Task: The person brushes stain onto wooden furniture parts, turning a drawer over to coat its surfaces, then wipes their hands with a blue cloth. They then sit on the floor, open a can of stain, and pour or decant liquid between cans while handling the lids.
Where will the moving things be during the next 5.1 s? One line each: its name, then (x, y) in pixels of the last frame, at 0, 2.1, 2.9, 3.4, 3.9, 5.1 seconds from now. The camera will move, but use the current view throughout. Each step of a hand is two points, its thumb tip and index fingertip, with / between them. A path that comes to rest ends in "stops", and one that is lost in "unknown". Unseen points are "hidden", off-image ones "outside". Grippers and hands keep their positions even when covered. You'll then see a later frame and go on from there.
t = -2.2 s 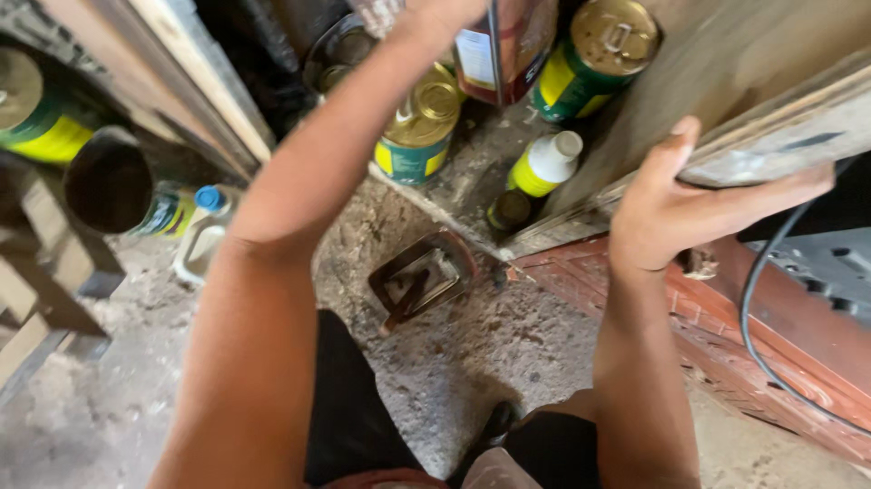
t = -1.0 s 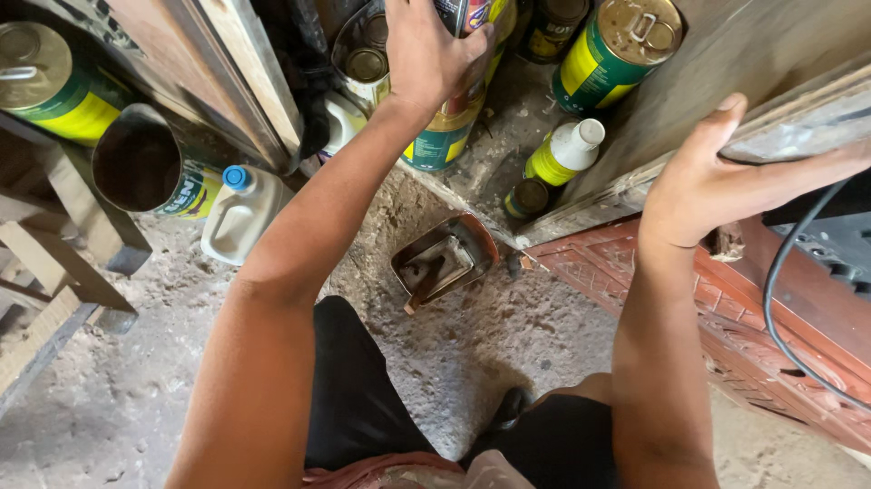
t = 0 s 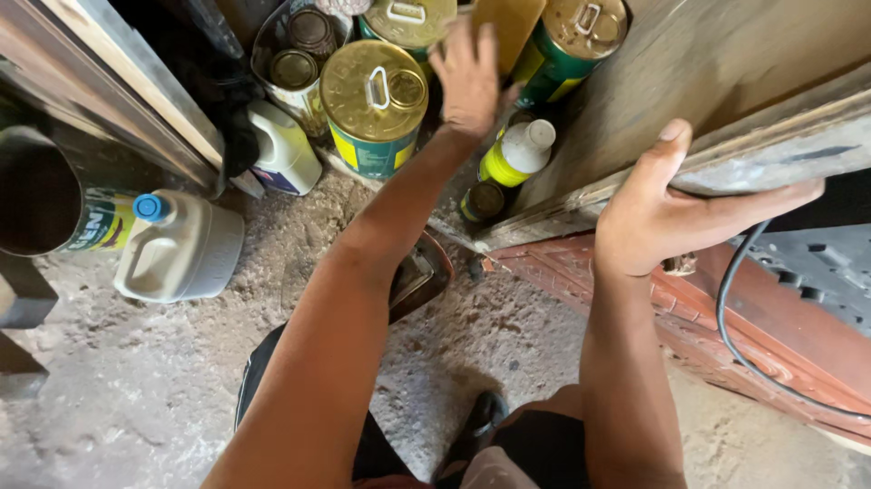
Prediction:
green and yellow round stain can: (572, 43) hidden (258, 289) (286, 290) (277, 299) (277, 299)
small round metal cap: hidden hidden (283, 293) (293, 273) (286, 281) (286, 281)
right hand: (685, 136)/(821, 188) (652, 126)/(791, 166) unknown

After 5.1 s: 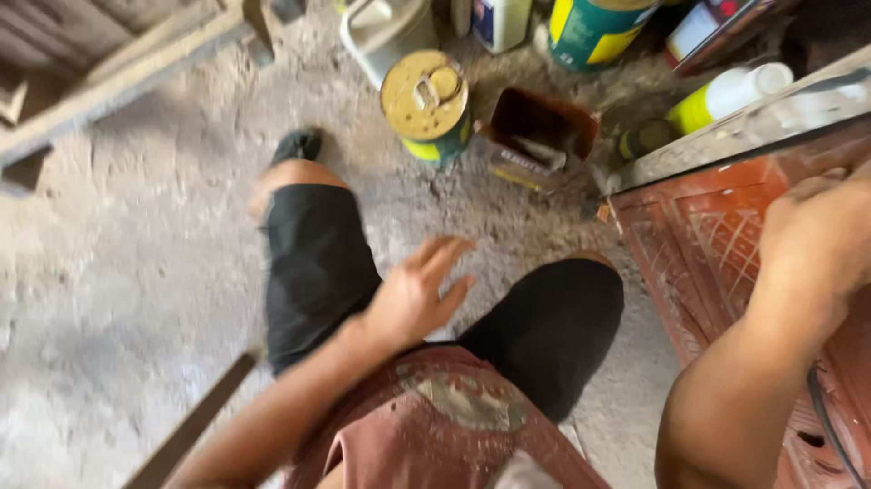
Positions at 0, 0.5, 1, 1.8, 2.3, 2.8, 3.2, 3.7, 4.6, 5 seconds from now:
green and yellow round stain can: (427, 105) (427, 105) (428, 105) (418, 151) (450, 192) (440, 182) (439, 185) (463, 206) stops
small round metal cap: (444, 84) (444, 84) (439, 85) (407, 124) (439, 172) (425, 161) (426, 163) (474, 188) stops
flat metal prying tool: hidden hidden hidden (536, 224) (541, 222) (547, 230) (540, 227) (543, 210) (514, 204) (513, 204)
left hand: (469, 282)/(473, 243) (434, 157)/(444, 104) (421, 119)/(443, 100) (459, 187)/(442, 136) (460, 232)/(481, 197) (454, 229)/(475, 209) (447, 238)/(467, 222) (445, 250)/(463, 240) (485, 214)/(475, 178) (487, 215)/(476, 181)

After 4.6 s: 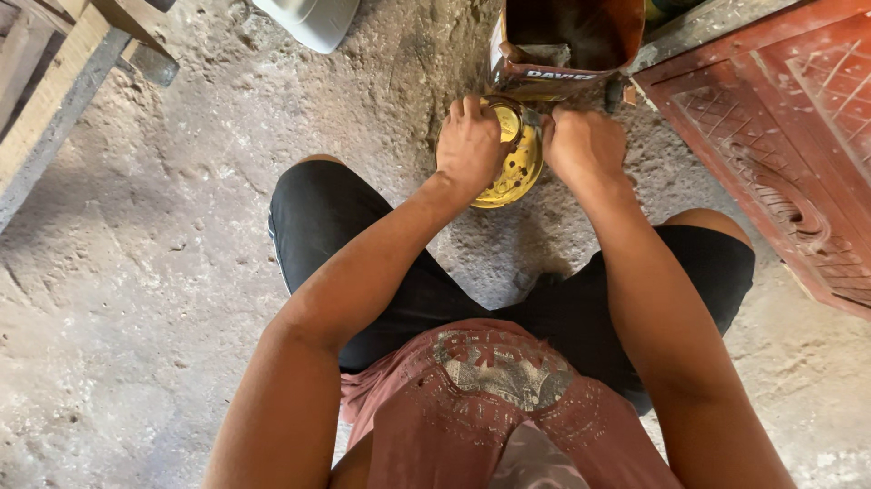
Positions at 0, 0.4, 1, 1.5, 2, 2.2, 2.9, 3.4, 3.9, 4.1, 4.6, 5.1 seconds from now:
small round metal cap: (505, 124) (505, 126) (507, 127) (507, 127) (506, 128) (505, 129) (503, 125) (501, 124) (491, 138) (521, 121) (568, 189) (568, 189)
flat metal prying tool: (540, 121) (538, 122) (540, 123) (542, 127) (536, 131) (536, 133) (534, 133) (533, 134) (574, 118) (623, 116) (616, 174) (603, 167)
left hand: (510, 146)/(482, 108) (514, 147)/(485, 112) (512, 148)/(491, 119) (513, 153)/(490, 122) (510, 152)/(488, 123) (513, 153)/(488, 120) (512, 149)/(484, 116) (506, 147)/(483, 131) (499, 159)/(484, 109) (547, 178)/(522, 136) (572, 185)/(565, 191) (547, 222)/(558, 210)
right hand: (545, 117)/(556, 128) (549, 121)/(559, 129) (548, 122)/(559, 129) (551, 127)/(561, 133) (544, 131)/(558, 142) (540, 131)/(555, 145) (531, 127)/(540, 140) (533, 129)/(544, 139) (579, 115)/(589, 121) (627, 124)/(628, 112) (614, 152)/(622, 160) (661, 40)/(665, 27)

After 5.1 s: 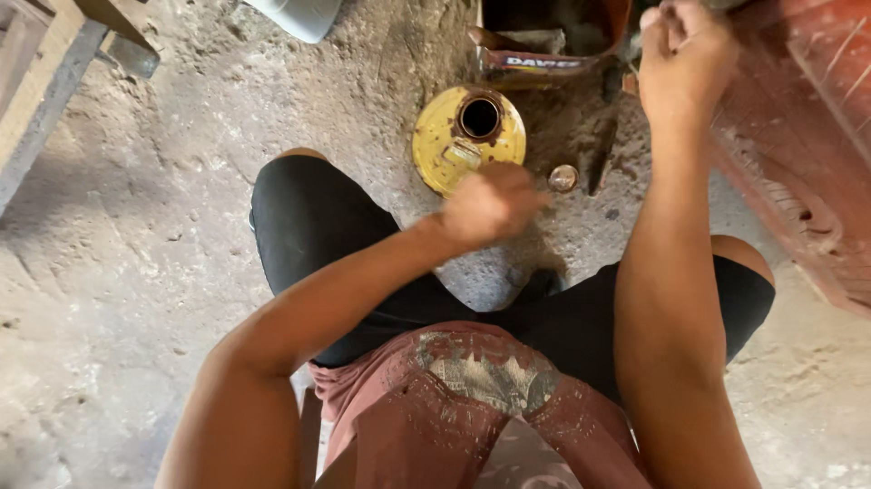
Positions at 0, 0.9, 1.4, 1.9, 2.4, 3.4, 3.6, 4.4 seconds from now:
green and yellow round stain can: (470, 141) (470, 145) (465, 157) (471, 210) (480, 213) (645, 111) (666, 84) (645, 39)
open-top brown Davies tin: (551, 39) (551, 39) (536, 39) (501, 60) (498, 69) stops
wooden-handled paintbrush: (516, 41) (601, 25) (586, 4) (530, 29) (491, 29) stops
left hand: (530, 215)/(541, 202) (475, 190)/(490, 165) (481, 198)/(488, 181) (510, 265)/(502, 227) (524, 267)/(514, 231) (735, 190)/(703, 140) (739, 159)/(680, 103) (739, 64)/(658, 7)
right hand: (649, 18)/(655, 4) (605, 14)/(609, 13) outside (552, 24)/(557, 14) (527, 44)/outside (747, 153)/(723, 125) (843, 113)/(783, 87) (852, 47)/(833, 64)

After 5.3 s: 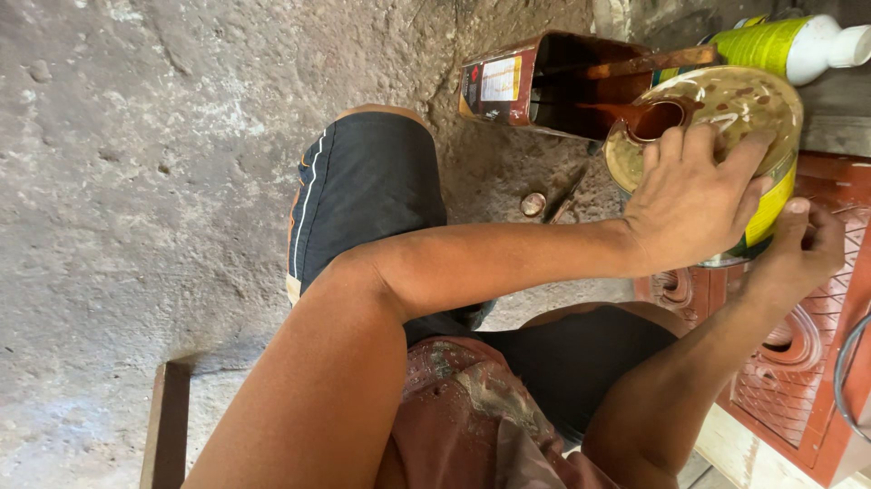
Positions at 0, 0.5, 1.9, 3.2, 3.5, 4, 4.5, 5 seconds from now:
left hand: (759, 190)/(761, 138) (762, 190)/(761, 143) (763, 197)/(770, 132) (756, 184)/(763, 121) (757, 184)/(761, 123) (755, 180)/(755, 118) stops
right hand: (796, 206)/(796, 206) (799, 215)/(802, 214) (809, 208)/(814, 211) (811, 204)/(809, 206) (810, 202)/(809, 203) (812, 199)/(799, 213) (814, 196)/(800, 205) (817, 199)/(803, 199)

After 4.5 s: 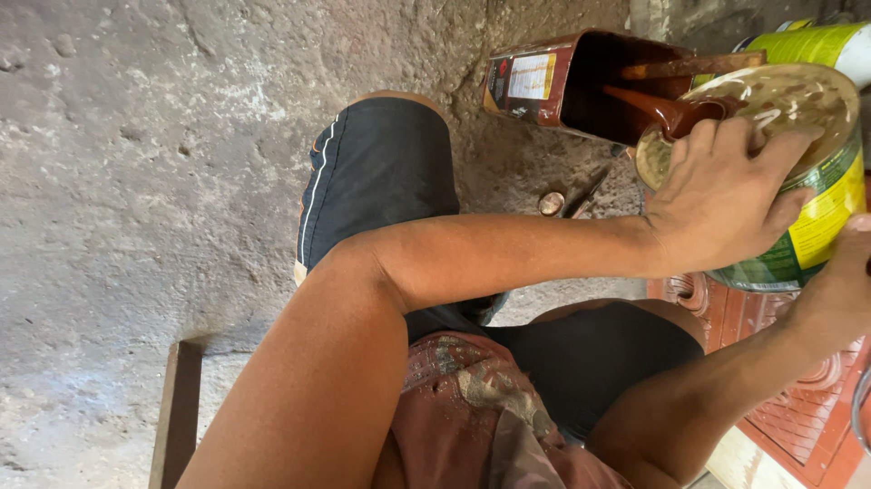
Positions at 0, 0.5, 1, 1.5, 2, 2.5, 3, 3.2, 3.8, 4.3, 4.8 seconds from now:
left hand: (804, 199)/(802, 141) (802, 196)/(802, 138) (808, 190)/(797, 145) (801, 185)/(790, 135) (806, 186)/(795, 135) (799, 179)/(786, 127) (805, 176)/(786, 126) (805, 170)/(786, 125) (805, 169)/(787, 123) (807, 174)/(800, 117) (810, 261)/(862, 222)
right hand: (860, 221)/(842, 228) (863, 224)/(846, 222) (860, 226)/(854, 213) (864, 213)/(853, 207) (862, 219)/(851, 215) (861, 214)/(854, 215) (865, 213)/(857, 211) (865, 215)/(850, 215) (865, 229)/(853, 236) (868, 213)/(847, 222) (790, 222)/(794, 207)

